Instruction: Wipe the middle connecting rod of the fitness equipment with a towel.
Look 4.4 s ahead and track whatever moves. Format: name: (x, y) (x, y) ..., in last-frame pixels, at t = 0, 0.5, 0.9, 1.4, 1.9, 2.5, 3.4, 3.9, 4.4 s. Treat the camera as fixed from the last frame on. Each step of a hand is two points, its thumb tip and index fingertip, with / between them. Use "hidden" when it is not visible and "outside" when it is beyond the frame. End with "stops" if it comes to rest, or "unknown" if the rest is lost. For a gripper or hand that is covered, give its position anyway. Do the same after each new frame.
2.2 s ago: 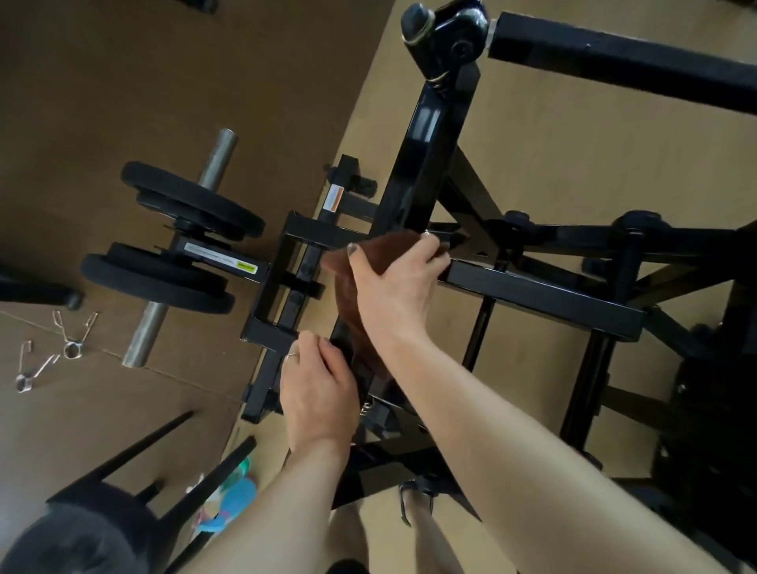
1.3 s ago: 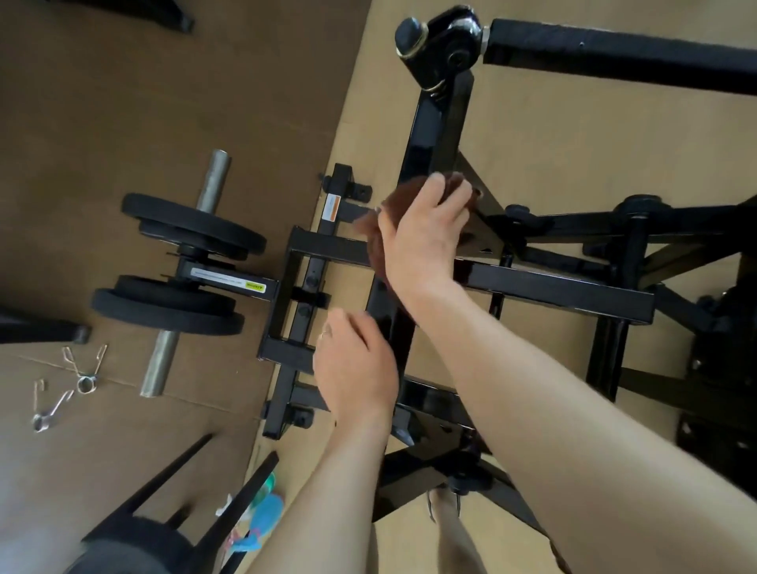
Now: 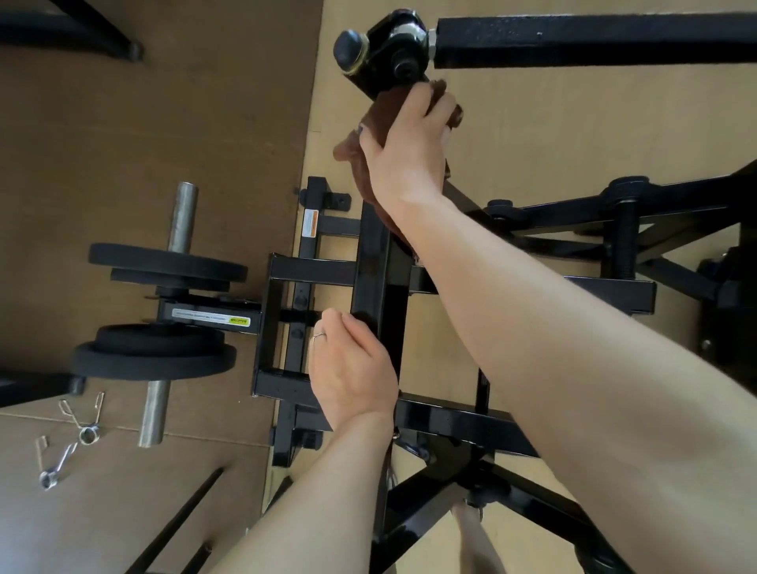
brown towel: (386, 130) (380, 202) (379, 175) (429, 182) (485, 221) (440, 194) (425, 235) (415, 493) (433, 467)
left hand: (341, 317)/(356, 331) (340, 316)/(354, 331) (345, 305)/(352, 321) (380, 186)/(381, 219) (376, 191)/(375, 228) (376, 188)/(375, 221) (381, 188)/(370, 212) (349, 359)/(342, 376) (346, 353)/(340, 366)
right hand: (369, 124)/(413, 87) (357, 204)/(398, 168) (366, 147)/(414, 128) (449, 141)/(460, 157) (498, 196)/(518, 225) (466, 170)/(482, 196) (445, 218)/(455, 220) (426, 463)/(452, 454) (438, 445)/(466, 451)

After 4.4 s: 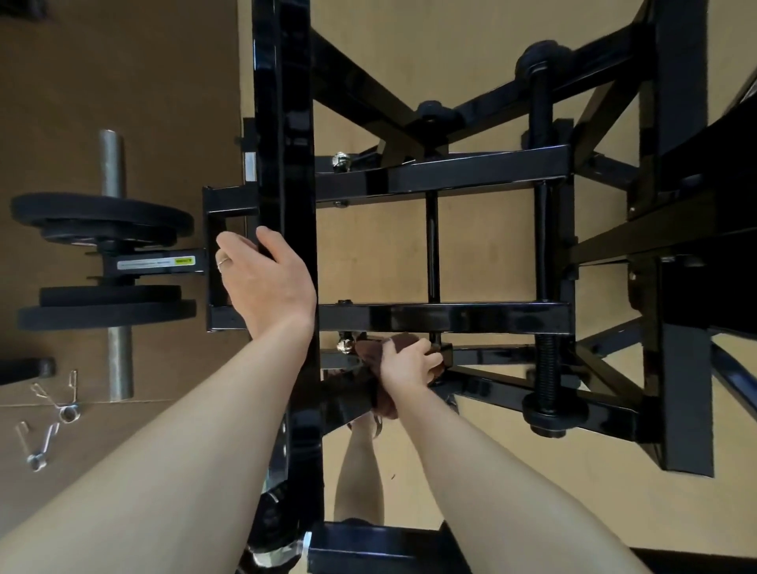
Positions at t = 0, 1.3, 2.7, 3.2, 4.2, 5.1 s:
brown towel: (388, 361) (354, 306) (522, 305) (419, 310) (339, 294) (356, 301)
left hand: (258, 227)/(257, 244) (259, 229)/(255, 241) (254, 228)/(243, 237) (250, 228)/(239, 236) (253, 231)/(251, 242) (258, 234)/(258, 245)
right hand: (389, 340)/(418, 344) (348, 346)/(337, 312) (528, 337)/(531, 287) (415, 336)/(415, 293) (319, 329)/(318, 296) (336, 329)/(341, 299)

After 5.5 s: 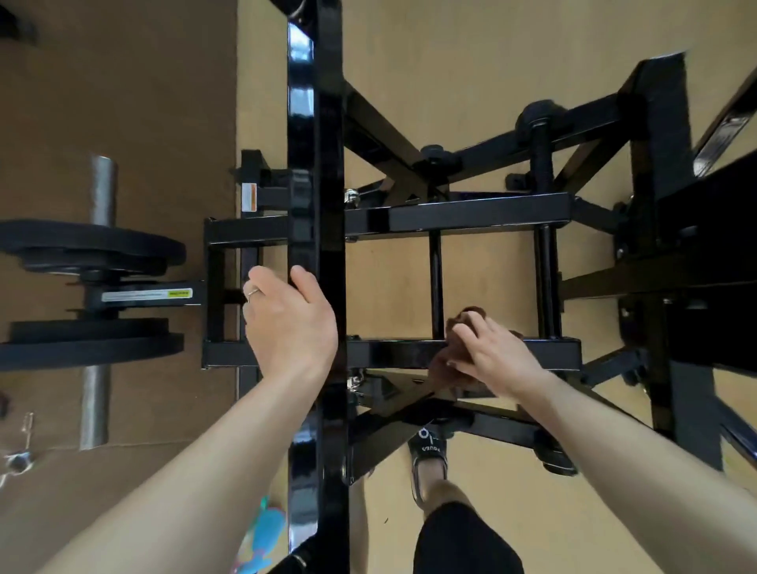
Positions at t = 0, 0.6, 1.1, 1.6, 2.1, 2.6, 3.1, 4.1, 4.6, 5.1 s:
brown towel: (455, 353) (360, 208) (496, 212) (390, 216) (509, 211) (431, 214) (498, 212) (496, 210) (400, 246) (537, 230)
left hand: (290, 266)/(277, 280) (330, 157)/(295, 128) stops
right hand: (448, 360)/(453, 331) (358, 242)/(356, 209) (500, 247)/(500, 204) (391, 243)/(389, 207) (500, 248)/(513, 201) (429, 237)/(431, 201) (484, 234)/(498, 196) (477, 232)/(496, 196) (394, 249)/(403, 229) (526, 225)/(561, 213)

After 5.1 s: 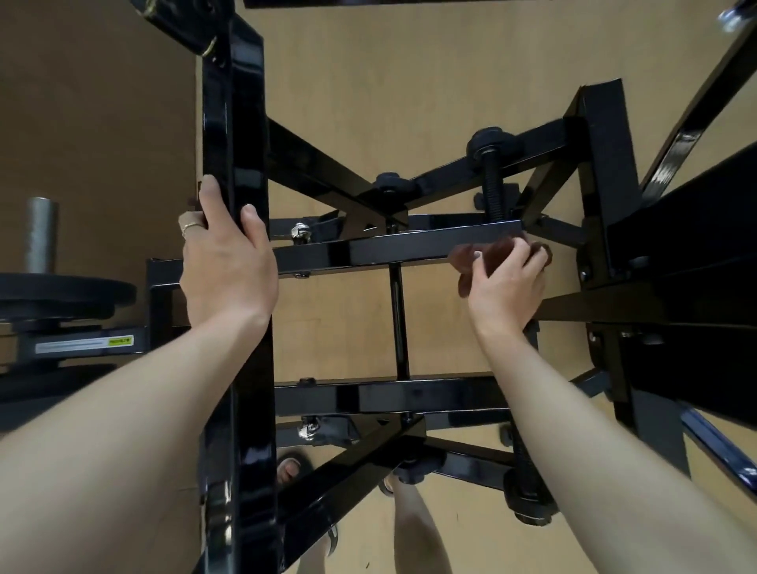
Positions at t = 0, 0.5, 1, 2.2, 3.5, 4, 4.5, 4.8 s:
brown towel: (491, 260) (488, 285) (495, 350) (392, 350) (317, 549) outside hidden hidden
left hand: (243, 204)/(209, 177) (244, 206)/(209, 178) (243, 204)/(206, 175) (244, 206)/(211, 181) outside/(240, 446) unknown
right hand: (479, 256)/(514, 242) (481, 271)/(522, 254) (492, 347)/(527, 334) (387, 344)/(401, 339) (323, 493)/(386, 430) unknown

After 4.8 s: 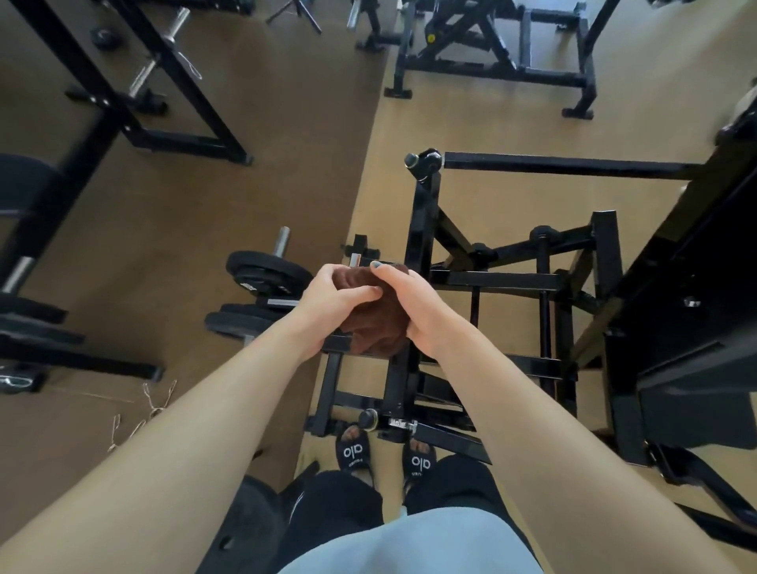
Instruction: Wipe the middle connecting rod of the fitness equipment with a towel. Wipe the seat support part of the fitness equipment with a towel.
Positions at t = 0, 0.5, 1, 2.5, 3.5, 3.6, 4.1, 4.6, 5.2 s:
brown towel: (371, 311) (324, 350) (229, 480) outside outside outside (106, 362) (211, 373) (296, 367)
left hand: (382, 287)/(356, 271) (326, 331)/(319, 318) (206, 468)/(196, 459) outside outside outside (106, 365)/(132, 348) (219, 355)/(238, 349) (275, 348)/(292, 341)
right hand: (370, 266)/(378, 277) (308, 307)/(320, 315) (185, 437)/(208, 433) outside outside outside (120, 356)/(151, 360) (222, 369)/(239, 379) (293, 367)/(310, 368)

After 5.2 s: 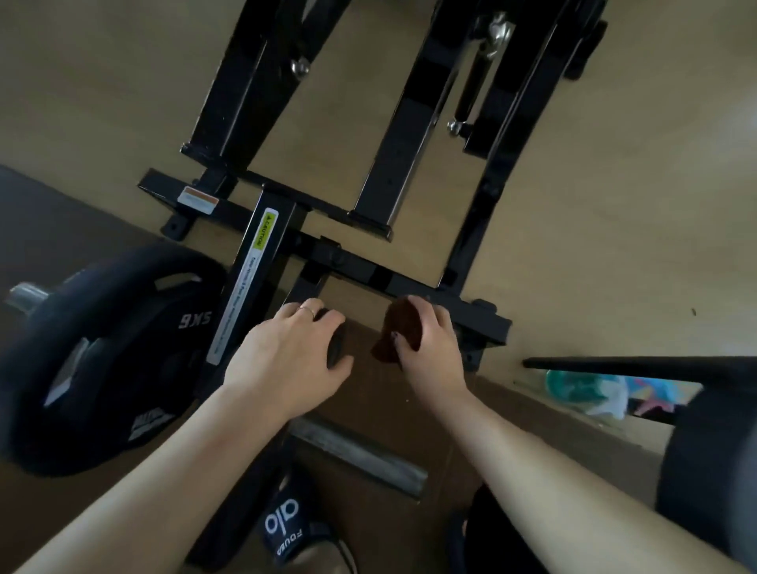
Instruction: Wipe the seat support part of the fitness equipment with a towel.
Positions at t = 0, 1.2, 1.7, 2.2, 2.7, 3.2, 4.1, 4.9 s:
brown towel: (400, 329) (469, 318) (454, 232) (435, 289) (372, 331) (325, 297) hidden hidden
left hand: (356, 350)/(344, 311) (344, 322)/(344, 323) (341, 317)/(345, 313) (343, 304)/(340, 309) (328, 338)/(315, 307) outside/(19, 187) unknown
right hand: (397, 333)/(408, 298) (466, 333)/(464, 306) (453, 229)/(460, 211) (428, 290)/(440, 274) (356, 309)/(362, 302) (303, 218)/(332, 212) unknown

